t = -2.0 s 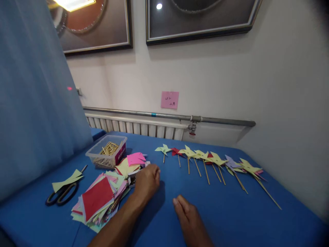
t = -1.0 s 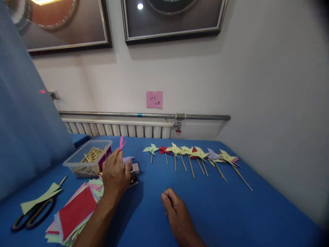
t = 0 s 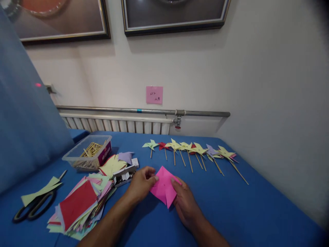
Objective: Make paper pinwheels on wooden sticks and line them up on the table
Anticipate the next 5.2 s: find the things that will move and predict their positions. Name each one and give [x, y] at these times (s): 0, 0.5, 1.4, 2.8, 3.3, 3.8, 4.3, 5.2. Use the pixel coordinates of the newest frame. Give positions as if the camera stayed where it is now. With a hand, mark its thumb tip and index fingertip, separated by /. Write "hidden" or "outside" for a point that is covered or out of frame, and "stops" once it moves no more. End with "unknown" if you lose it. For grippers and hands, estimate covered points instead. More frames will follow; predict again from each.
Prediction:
left hand: [158, 176]/[156, 173] [162, 175]/[156, 177] [163, 175]/[155, 177] [157, 177]/[162, 178] [159, 179]/[164, 183] [160, 180]/[163, 185] [160, 179]/[161, 185] [165, 184]/[157, 186]
right hand: [168, 176]/[164, 177] [166, 178]/[162, 177] [166, 178]/[161, 180] [164, 180]/[162, 182] [164, 180]/[163, 182] [165, 179]/[163, 183] [166, 177]/[163, 184] [162, 182]/[161, 184]

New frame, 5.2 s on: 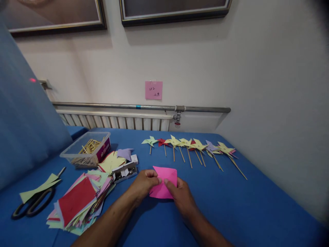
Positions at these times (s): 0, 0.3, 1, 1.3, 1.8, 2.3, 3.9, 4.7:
bright pink pinwheel paper: [164, 182] [164, 182] [164, 182] [164, 183] [163, 186] [163, 190] [169, 181] [170, 181]
left hand: [165, 180]/[157, 182] [166, 178]/[155, 181] [164, 177]/[157, 181] [164, 178]/[156, 181] [161, 180]/[157, 167] [162, 191]/[160, 183] [161, 177]/[164, 181] [162, 178]/[164, 181]
right hand: [162, 178]/[161, 180] [162, 178]/[161, 180] [163, 179]/[161, 181] [162, 179]/[161, 181] [161, 184]/[159, 185] [160, 187]/[159, 189] [165, 177]/[164, 183] [165, 176]/[163, 180]

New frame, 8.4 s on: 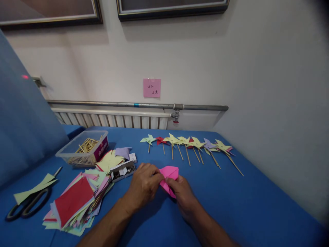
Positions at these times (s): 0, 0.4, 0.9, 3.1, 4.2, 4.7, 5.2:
bright pink pinwheel paper: [168, 179] [168, 179] [167, 180] [159, 183] [164, 176] [168, 177] [167, 179]
left hand: [160, 176]/[163, 179] [161, 176]/[164, 180] [159, 176]/[164, 181] [157, 185]/[161, 177] [157, 169]/[154, 170] [159, 174]/[163, 176] [161, 175]/[163, 179]
right hand: [162, 178]/[162, 179] [161, 177]/[162, 179] [161, 174]/[163, 181] [159, 184]/[159, 188] [162, 175]/[161, 180] unknown

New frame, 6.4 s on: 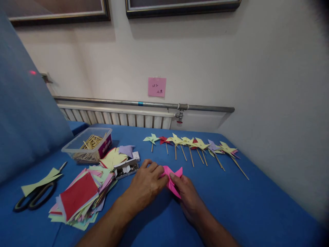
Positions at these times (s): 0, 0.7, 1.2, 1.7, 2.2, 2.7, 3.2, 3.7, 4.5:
small metal thumbtack: hidden hidden hidden hidden hidden hidden hidden [156, 173] [167, 177]
left hand: [165, 177]/[166, 177] [131, 163]/[132, 168] [133, 166]/[134, 167] [133, 161]/[133, 163] [135, 158]/[136, 161] [152, 181]/[153, 186] [150, 178]/[150, 182] [156, 170]/[158, 175] [165, 176]/[167, 180]

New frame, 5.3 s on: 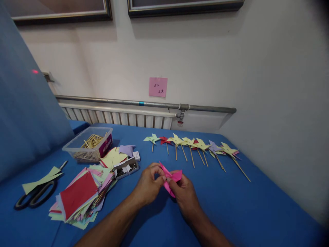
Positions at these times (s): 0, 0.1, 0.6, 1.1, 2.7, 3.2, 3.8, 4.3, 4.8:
thin wooden stick: hidden hidden hidden hidden hidden hidden [144, 143] [161, 176] [161, 176]

